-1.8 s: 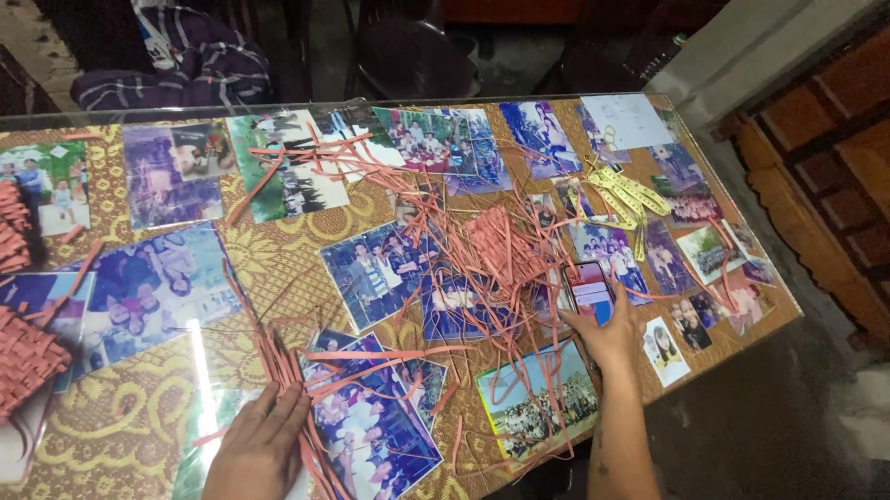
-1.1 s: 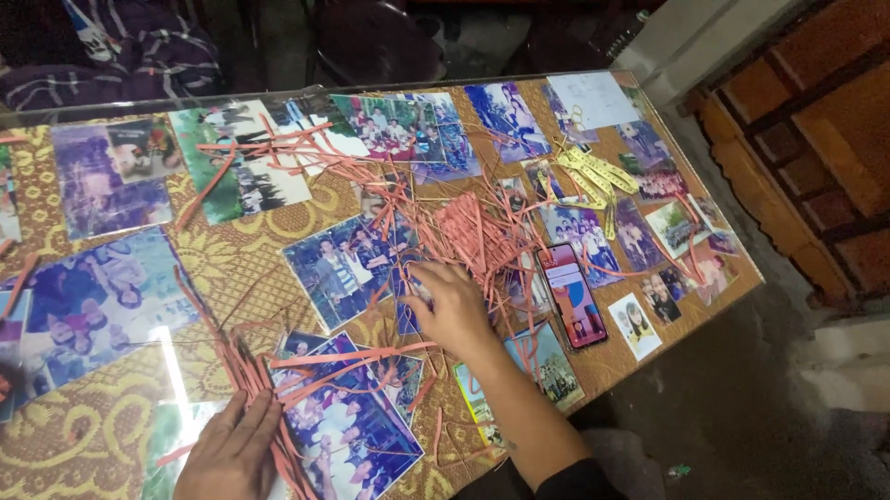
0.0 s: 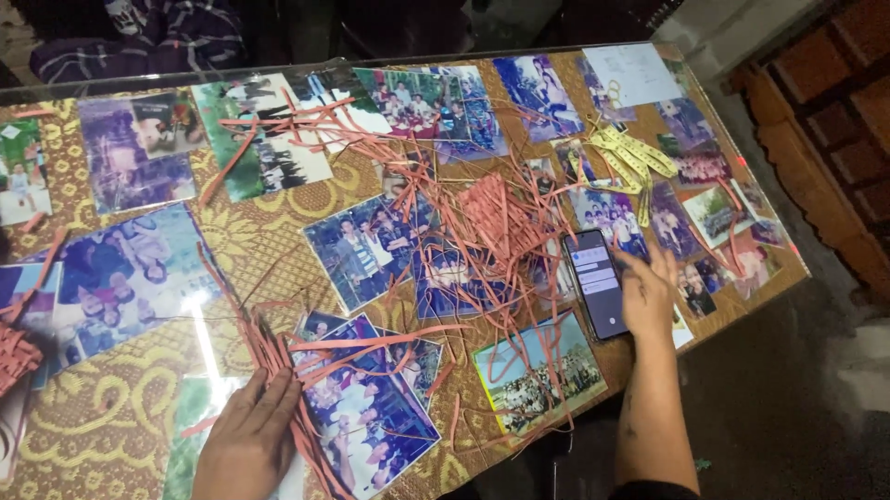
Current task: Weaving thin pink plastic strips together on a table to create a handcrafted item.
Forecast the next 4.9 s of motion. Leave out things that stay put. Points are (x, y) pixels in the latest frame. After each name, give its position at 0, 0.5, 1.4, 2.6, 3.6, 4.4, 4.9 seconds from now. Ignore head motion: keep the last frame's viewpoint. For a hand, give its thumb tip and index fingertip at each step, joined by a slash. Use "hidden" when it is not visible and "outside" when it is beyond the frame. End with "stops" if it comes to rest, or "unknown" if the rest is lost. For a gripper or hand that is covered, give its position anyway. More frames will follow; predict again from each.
bundle of partly woven pink strips: (278, 364) (276, 362) (276, 364) (284, 386) (279, 370) (283, 381) (283, 385)
right hand: (635, 276)/(616, 255) (609, 281)/(605, 264) (377, 286)/(363, 279) (409, 325)/(407, 289) (557, 288)/(626, 261) (566, 311)/(634, 266) (511, 326)/(536, 302)

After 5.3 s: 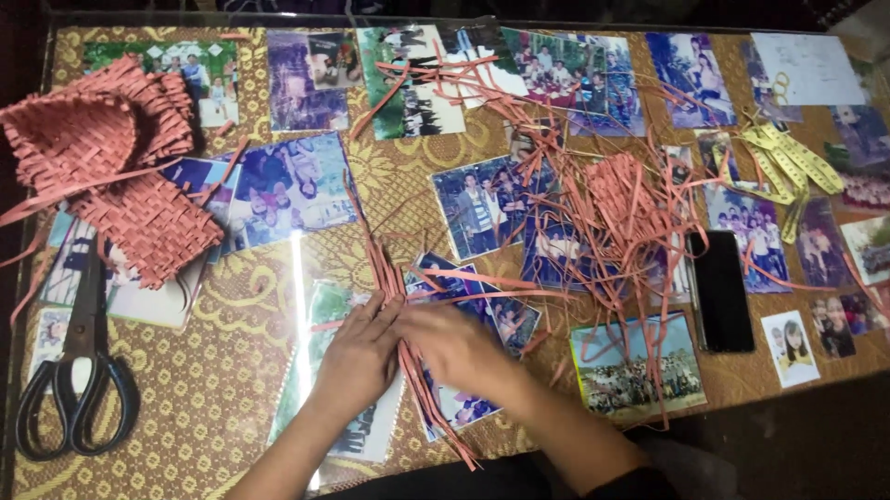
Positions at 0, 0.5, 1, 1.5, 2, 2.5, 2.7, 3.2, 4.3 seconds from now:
left hand: (404, 352)/(411, 311) (388, 341)/(412, 311) (383, 330)/(397, 294) (385, 330)/(383, 307) (380, 335)/(364, 298) (365, 319)/(362, 291) (361, 309)/(364, 295) (364, 314)/(365, 310) (345, 328)/(350, 318)
right hand: (419, 339)/(399, 333) (416, 315)/(410, 302) (417, 312)/(410, 306) (415, 313)/(406, 308) stops

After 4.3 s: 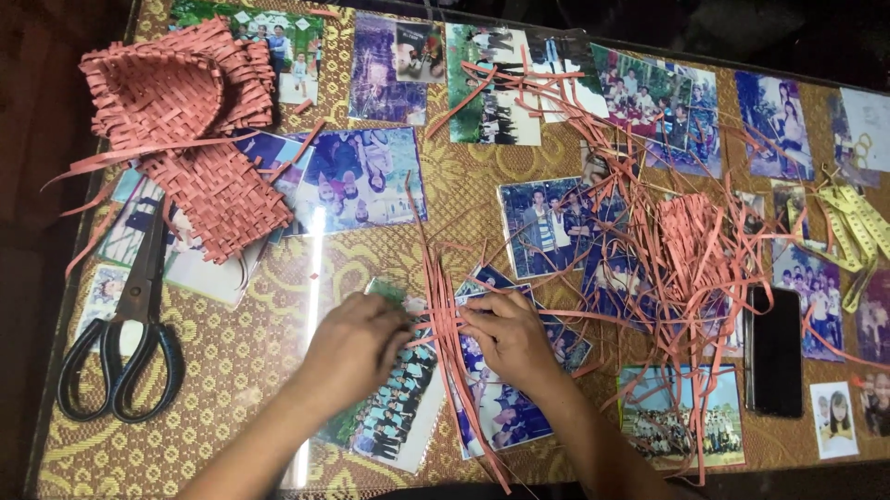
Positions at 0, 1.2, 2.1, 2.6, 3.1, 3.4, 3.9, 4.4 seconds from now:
left hand: (404, 333)/(408, 322) (427, 348)/(433, 321) (427, 348)/(448, 323) (431, 346)/(447, 330) (424, 355)/(449, 318) (453, 357)/(446, 323) (459, 370)/(461, 319) (464, 376)/(459, 320)

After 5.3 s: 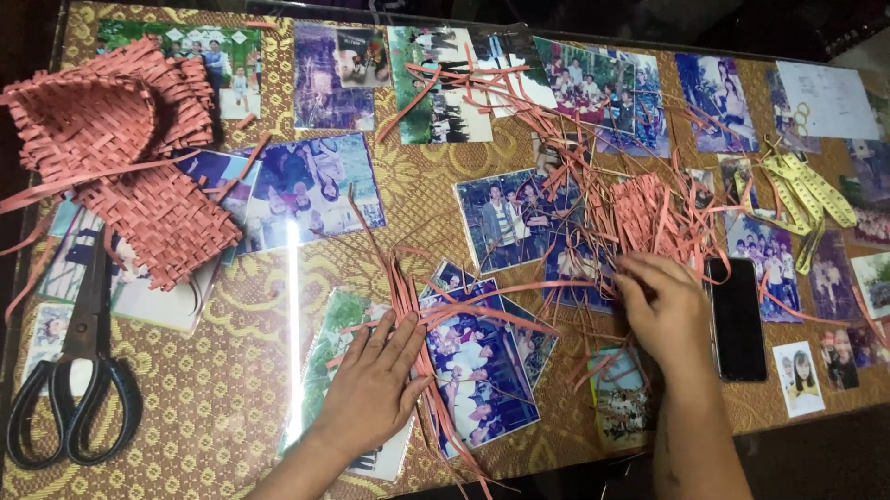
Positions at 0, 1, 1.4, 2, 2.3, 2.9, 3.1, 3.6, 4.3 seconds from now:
single pink plastic strip: hidden (715, 203) (500, 437) (425, 371) (421, 342) (418, 322) (423, 298) (425, 284) (428, 264)
right hand: (617, 279)/(621, 261) (746, 227)/(749, 206) (527, 450)/(543, 454) (429, 373)/(436, 327) (417, 334)/(429, 337) (430, 342)/(409, 335) (429, 297)/(426, 303) (438, 284)/(432, 290) (433, 288)/(423, 291)

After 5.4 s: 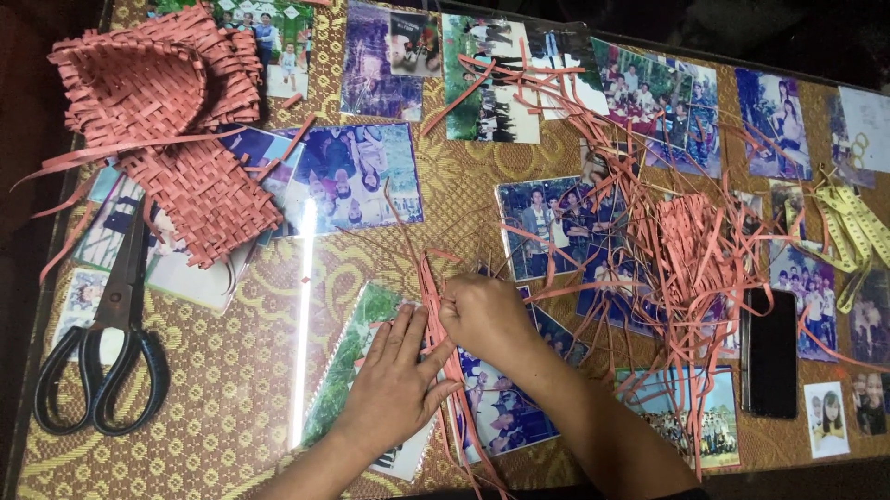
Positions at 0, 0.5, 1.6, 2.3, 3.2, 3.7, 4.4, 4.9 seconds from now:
left hand: (459, 385)/(454, 332) (463, 385)/(461, 334) (463, 387)/(463, 333) (463, 388)/(460, 333) (460, 391)/(460, 336) (459, 391)/(458, 340) (454, 395)/(452, 342) (403, 296)/(410, 287)
right hand: (455, 300)/(458, 311) (450, 292)/(451, 309) (453, 292)/(451, 300) (472, 303)/(445, 291) (455, 287)/(444, 293) (445, 298)/(446, 301) (459, 303)/(439, 304) (459, 304)/(429, 311)

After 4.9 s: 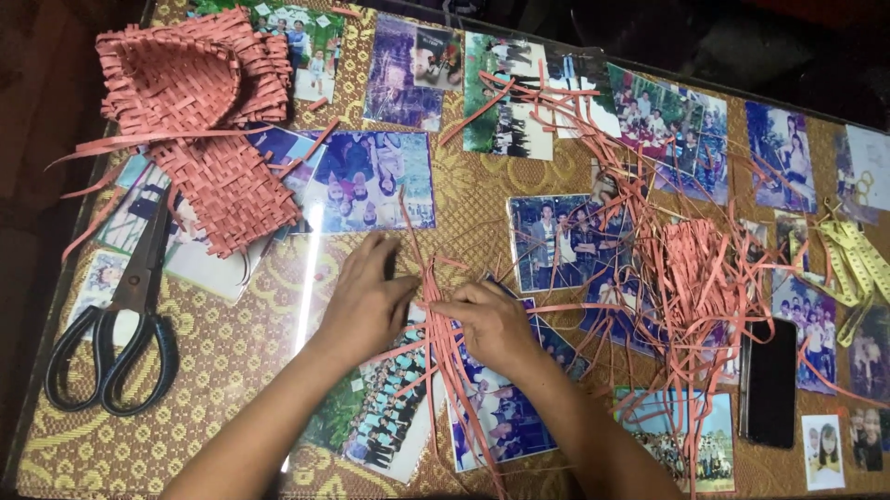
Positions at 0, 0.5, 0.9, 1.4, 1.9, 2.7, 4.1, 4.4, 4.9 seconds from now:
left hand: (411, 296)/(418, 288) (426, 288)/(427, 281) (425, 298)/(431, 286) (424, 302)/(430, 289) (436, 295)/(435, 287) (435, 301)/(433, 293) (428, 300)/(430, 290) (419, 304)/(420, 299) (424, 360)/(420, 326)

